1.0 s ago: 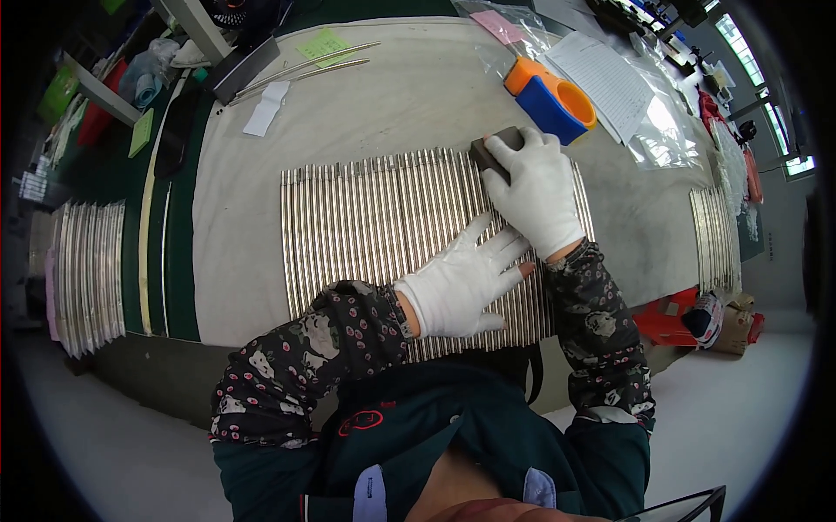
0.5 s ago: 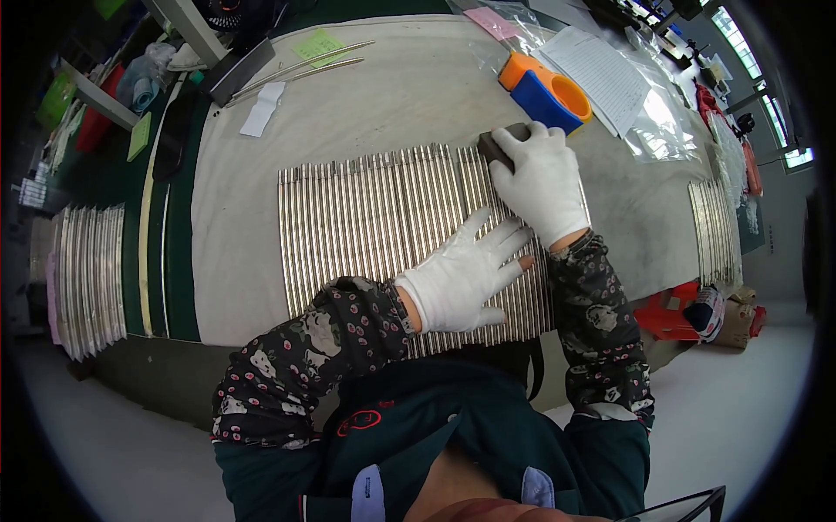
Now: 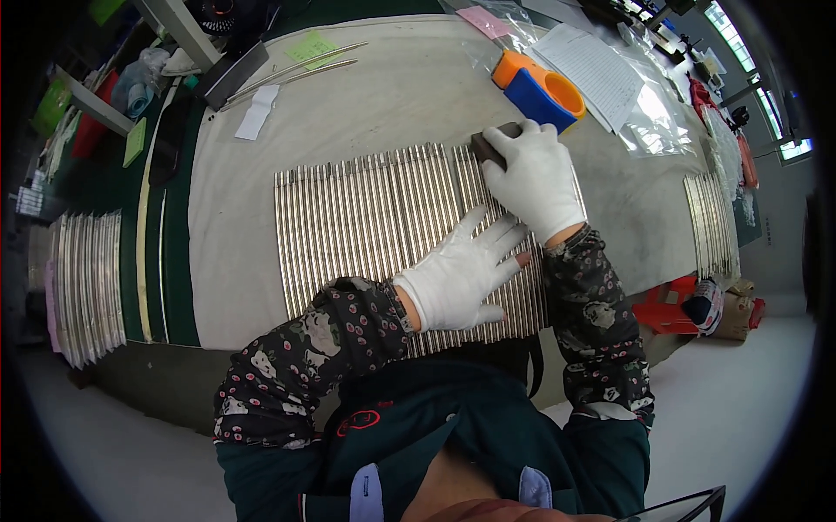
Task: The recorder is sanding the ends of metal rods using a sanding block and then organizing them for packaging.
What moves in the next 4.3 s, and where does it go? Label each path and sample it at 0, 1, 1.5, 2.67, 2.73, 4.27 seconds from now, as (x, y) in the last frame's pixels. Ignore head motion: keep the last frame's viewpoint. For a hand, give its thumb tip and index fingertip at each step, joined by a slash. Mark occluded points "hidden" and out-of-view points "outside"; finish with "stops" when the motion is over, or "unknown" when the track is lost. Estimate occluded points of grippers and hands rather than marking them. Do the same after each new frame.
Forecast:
dark sanding block: (498, 142) (592, 186) (629, 209) (628, 191) (627, 192) (633, 185)
left hand: (500, 314)/(518, 255) (493, 314)/(513, 254) (578, 293)/(597, 252) (571, 361)/(598, 319) (564, 365)/(594, 328) (461, 393)/(488, 350)
right hand: (483, 163)/(480, 133) (590, 188)/(596, 156) (620, 214)/(629, 189) (618, 197)/(631, 172) (619, 197)/(631, 172) (624, 196)/(637, 168)

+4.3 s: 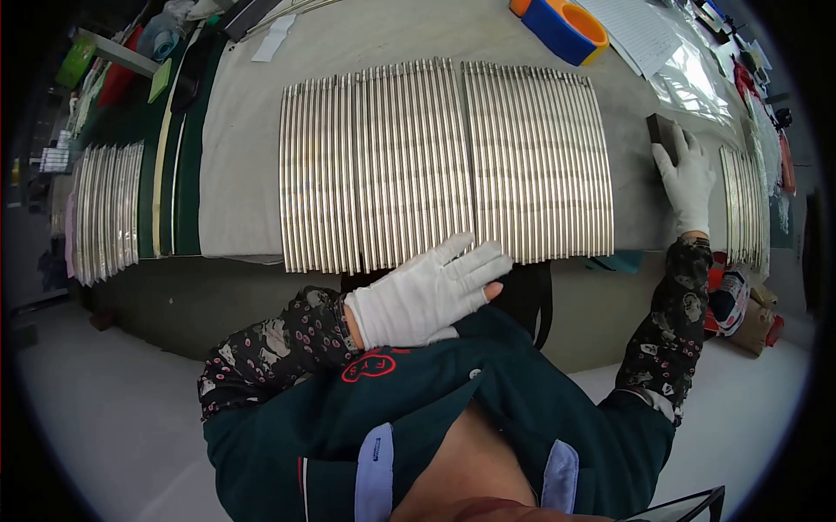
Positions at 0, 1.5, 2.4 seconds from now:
left hand: (458, 330)/(492, 284) (367, 225)/(374, 149) unknown
right hand: (656, 149)/(672, 123) (553, 259)/(569, 174) (448, 301)/(433, 216)

